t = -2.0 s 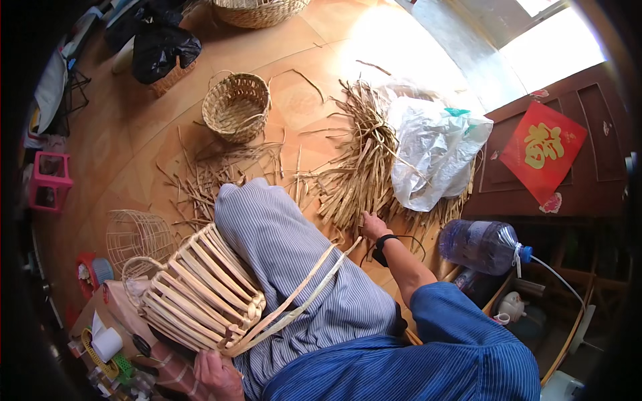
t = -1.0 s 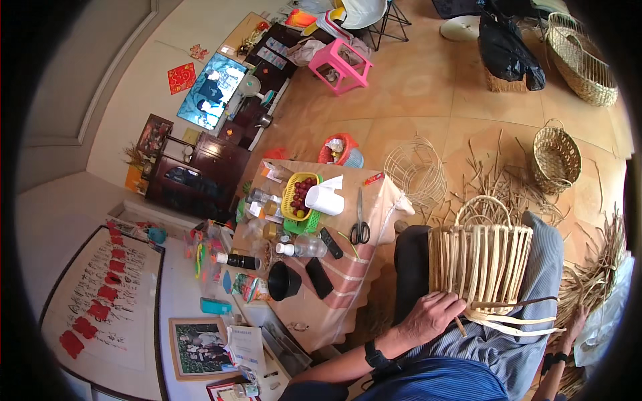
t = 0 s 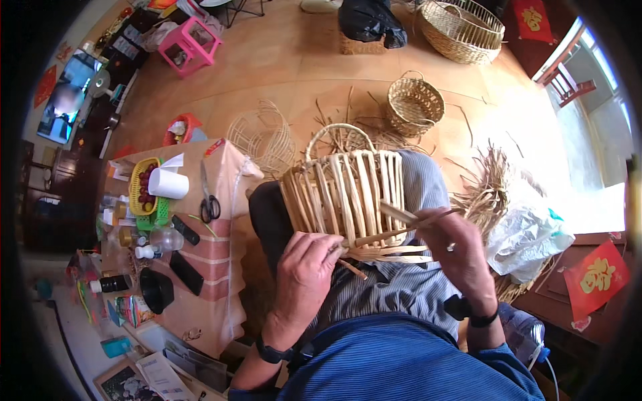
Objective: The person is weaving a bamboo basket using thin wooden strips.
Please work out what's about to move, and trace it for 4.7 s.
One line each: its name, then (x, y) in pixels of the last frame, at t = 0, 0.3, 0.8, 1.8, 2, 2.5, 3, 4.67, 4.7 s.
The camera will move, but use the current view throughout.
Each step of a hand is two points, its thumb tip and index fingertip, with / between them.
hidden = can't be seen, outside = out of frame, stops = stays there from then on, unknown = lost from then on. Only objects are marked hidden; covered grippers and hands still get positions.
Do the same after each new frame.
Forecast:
flat dried weaving strip: (403, 216) (422, 207) (383, 239) (365, 254) (363, 252) (348, 246) hidden (376, 248) (375, 249)
left hand: (339, 250)/(337, 237) (344, 256)/(341, 222) (342, 248)/(340, 229) (341, 246)/(342, 227) (343, 244)/(340, 233) (340, 253)/(341, 249) (336, 252)/(339, 249) (352, 255)/(347, 243) (352, 255)/(347, 243)
right hand: (422, 235)/(417, 218) (432, 226)/(437, 211) (386, 248)/(393, 237) (358, 249)/(371, 240) (358, 246)/(370, 242) (357, 258)/(366, 245) (366, 260)/(367, 250) (382, 244)/(389, 233) (379, 255)/(387, 244)

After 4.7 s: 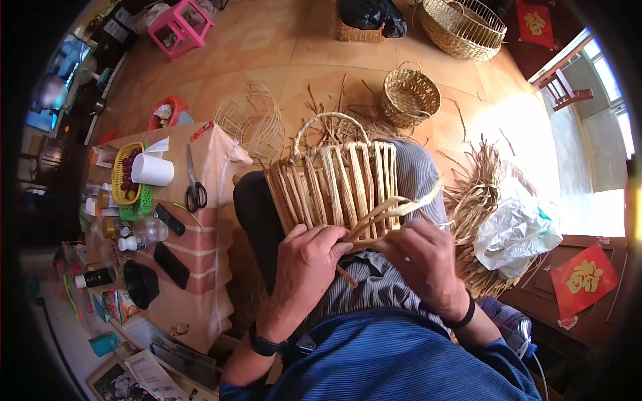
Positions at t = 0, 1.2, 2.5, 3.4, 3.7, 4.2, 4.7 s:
partly woven basket with handles: (334, 190) (314, 197) (273, 219) (283, 213) stops
left hand: (348, 248)/(342, 236) (335, 259)/(338, 245) (304, 268)/(297, 259) (314, 263)/(308, 253) (315, 263)/(306, 253) (319, 259)/(311, 251) (314, 263)/(310, 259)
right hand: (377, 249)/(386, 237) (329, 220)/(326, 209) (303, 236)/(299, 215) (347, 231)/(340, 229) (324, 250)/(336, 249) (337, 268)/(351, 248) (374, 252)/(380, 258)

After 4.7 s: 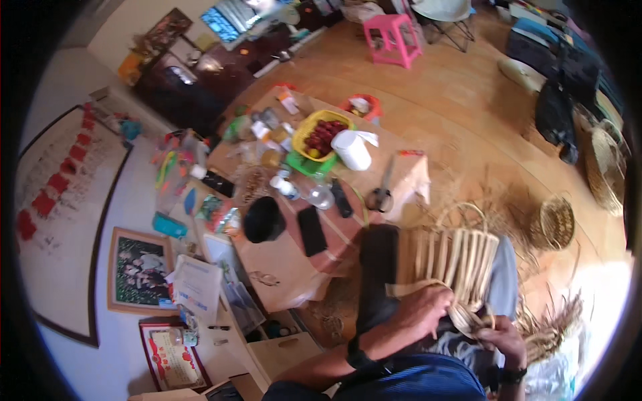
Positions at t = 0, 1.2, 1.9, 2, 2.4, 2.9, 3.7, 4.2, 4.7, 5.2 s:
partly woven basket with handles: (447, 264) (459, 250) (479, 218) (477, 220) (477, 220) (476, 221) (475, 223) (476, 220) (469, 229) (471, 224)
left hand: (442, 311)/(442, 307) (219, 319)/(217, 311) (231, 398)/(218, 383) outside/(215, 388) outside/(219, 385) outside/(218, 386) stops
right hand: (481, 330)/(476, 337) (505, 206)/(490, 209) (515, 188)/(505, 189) (511, 190)/(501, 192) (513, 192)/(503, 194) (515, 192)/(504, 191) (512, 197)/(504, 196) (513, 194)/(505, 193) (508, 200)/(499, 200) (507, 203)/(495, 204)

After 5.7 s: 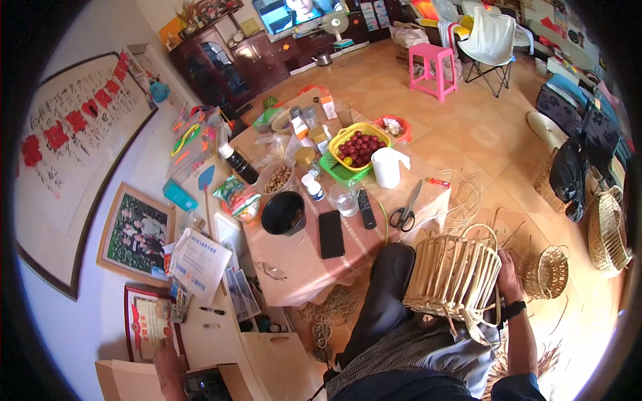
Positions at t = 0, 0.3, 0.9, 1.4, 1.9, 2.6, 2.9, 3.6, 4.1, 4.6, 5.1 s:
partly woven basket with handles: (452, 276) (450, 278) (482, 289) (485, 301) (489, 298) (484, 299) (485, 297) (483, 297) (485, 295) (480, 295) (478, 301)
left hand: (181, 361)/(170, 341) (217, 330)/(213, 311) (462, 314)/(479, 306) (449, 312)/(463, 307) (460, 319)/(471, 317) (460, 315)/(469, 312) (458, 316)/(468, 313) (464, 325)/(463, 316) (463, 324)/(479, 306) (465, 317)/(465, 316) (468, 324)/(457, 327)
right hand: (496, 253)/(489, 250) (499, 252)/(488, 257) (520, 274)/(510, 289) (514, 288)/(520, 287) (460, 352)/(484, 336) (478, 352)/(483, 355) (459, 355)/(475, 352) (527, 345)/(523, 336) (506, 286)/(500, 289) (490, 285)/(494, 282) (489, 294)/(498, 284)

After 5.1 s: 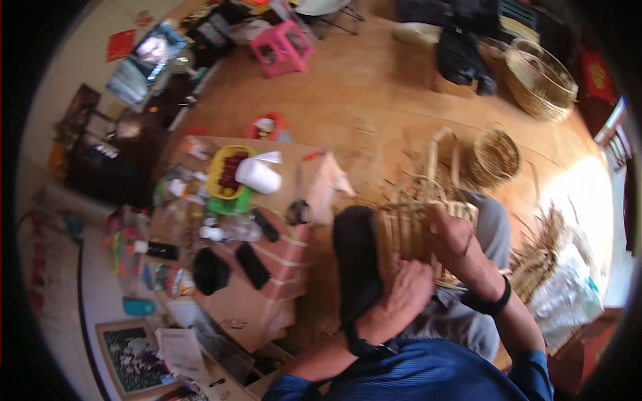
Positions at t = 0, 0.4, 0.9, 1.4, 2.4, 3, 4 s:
left hand: (429, 271)/(421, 279) (431, 263)/(425, 265) (437, 264)/(431, 262) (435, 256)/(425, 261) (416, 261)/(422, 260) (420, 272)/(428, 261) (428, 280)/(434, 266)
right hand: (428, 233)/(432, 218) (430, 229)/(431, 207) (439, 241)/(440, 219) (467, 223)/(468, 227) (532, 277)/(524, 279) (441, 277)/(443, 265) (462, 275)/(473, 269)

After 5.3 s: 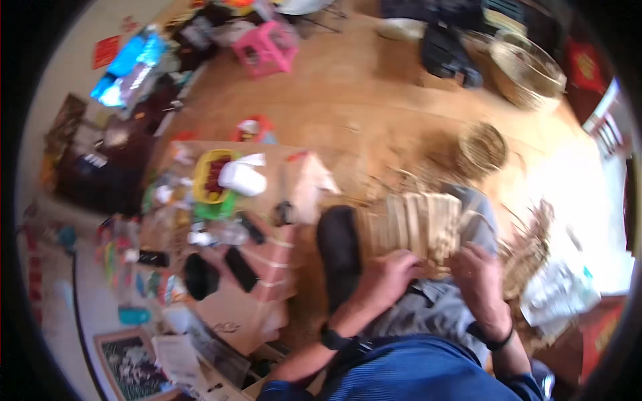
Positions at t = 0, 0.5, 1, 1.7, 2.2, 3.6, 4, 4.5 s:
left hand: (420, 269)/(418, 262) (406, 281)/(410, 251) (405, 286)/(415, 263) (411, 276)/(413, 269) (407, 275)/(412, 267) (330, 251)/(334, 244) (399, 286)/(408, 263) (417, 275)/(416, 261)
right hand: (453, 267)/(456, 264) (443, 216)/(436, 227) (414, 223)/(421, 222) (421, 233)/(423, 231) (427, 255)/(430, 243) (516, 245)/(506, 254) (464, 303)/(470, 287) (523, 261)/(511, 268)

